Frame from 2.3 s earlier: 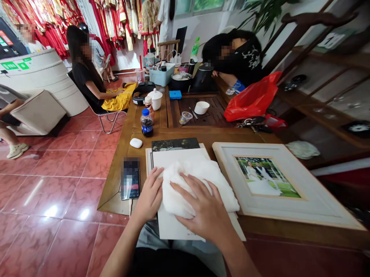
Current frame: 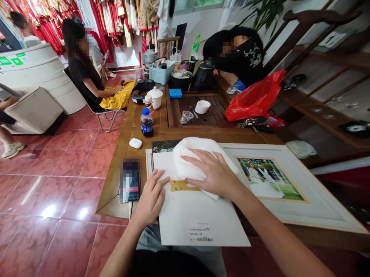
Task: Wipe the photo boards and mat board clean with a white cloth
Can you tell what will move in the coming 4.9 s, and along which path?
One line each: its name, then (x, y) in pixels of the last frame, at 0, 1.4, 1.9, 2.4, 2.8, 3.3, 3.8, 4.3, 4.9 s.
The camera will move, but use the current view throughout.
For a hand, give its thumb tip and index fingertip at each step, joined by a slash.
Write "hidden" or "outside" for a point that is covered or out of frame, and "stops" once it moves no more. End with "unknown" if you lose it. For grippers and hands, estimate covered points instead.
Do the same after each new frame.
white cloth: (202, 165) (216, 187) (213, 173) (221, 194) (230, 220) (196, 211) (222, 210) (218, 207) (194, 207)
right hand: (186, 178)/(181, 159) (200, 198)/(196, 175) (196, 183)/(194, 164) (216, 221)/(207, 198) (220, 253)/(209, 223) (178, 242)/(171, 214) (194, 235)/(193, 209) (193, 231)/(190, 207) (171, 234)/(168, 206)

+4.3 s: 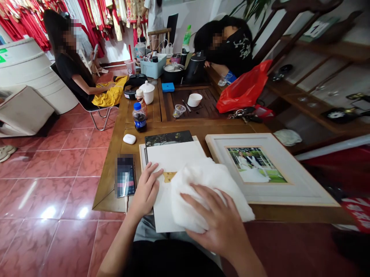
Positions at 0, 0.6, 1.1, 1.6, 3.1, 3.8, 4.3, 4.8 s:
white cloth: (208, 195) (187, 196) (216, 189) (187, 180) (189, 156) (196, 154) (203, 164) (211, 182)
right hand: (186, 219)/(182, 196) (166, 223)/(162, 197) (204, 194)/(206, 172) (172, 204)/(163, 182) (169, 167)/(165, 151) (180, 163)/(176, 148) (195, 183)/(186, 164) (204, 208)/(195, 185)

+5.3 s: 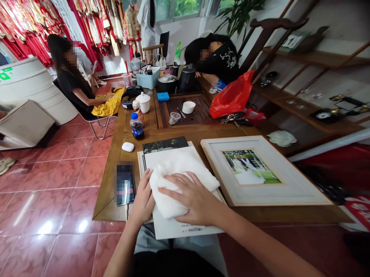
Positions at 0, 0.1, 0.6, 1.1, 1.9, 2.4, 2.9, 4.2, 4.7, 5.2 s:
white cloth: (182, 183) (184, 183) (208, 186) (220, 215) (216, 203) (193, 201) (213, 201) (208, 191) (193, 167) (168, 162)
right hand: (172, 216)/(159, 190) (176, 214)/(163, 189) (203, 211)/(193, 188) (216, 244)/(203, 218) (189, 217)/(187, 196) (165, 221)/(165, 196) (184, 216)/(183, 195) (197, 196)/(192, 179) (175, 177)/(171, 162) (154, 177)/(148, 161)

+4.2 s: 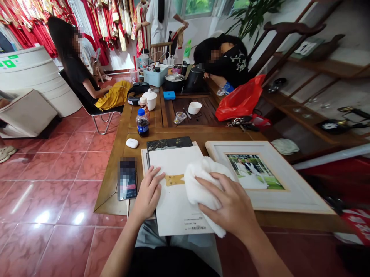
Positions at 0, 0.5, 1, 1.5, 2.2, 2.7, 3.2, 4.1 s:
white cloth: (211, 191) (197, 167) (173, 160) (196, 161) (209, 183) (189, 182) (208, 179) (199, 167)
right hand: (200, 196)/(195, 179) (178, 176)/(175, 160) (157, 174)/(152, 158) (183, 171)/(178, 156) (200, 209)/(194, 185) (177, 211)/(166, 185) (196, 193)/(191, 172) (187, 179)/(182, 160)

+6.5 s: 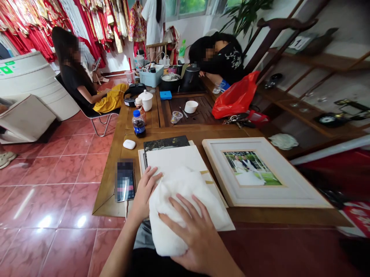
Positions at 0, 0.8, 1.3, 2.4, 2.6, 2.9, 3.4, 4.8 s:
white cloth: (187, 209) (191, 203) (213, 196) (196, 175) (189, 173) (197, 169) (178, 161) (197, 162)
right hand: (173, 244)/(159, 215) (173, 232)/(165, 205) (193, 206)/(189, 184) (175, 193)/(170, 171) (171, 196)/(164, 172) (179, 180)/(176, 160) (160, 174)/(157, 157) (192, 169)/(185, 154)

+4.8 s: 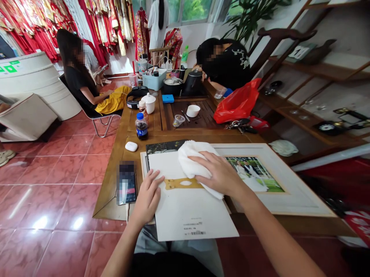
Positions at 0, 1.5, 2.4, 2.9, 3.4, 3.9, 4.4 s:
white cloth: (200, 166) (188, 201) (191, 210) (219, 212) (192, 219) (213, 211) (209, 204)
right hand: (194, 173)/(188, 158) (176, 234)/(166, 206) (169, 242)/(165, 214) (196, 236)/(192, 209) (176, 251)/(167, 222) (188, 238)/(184, 211) (183, 227)/(181, 202)

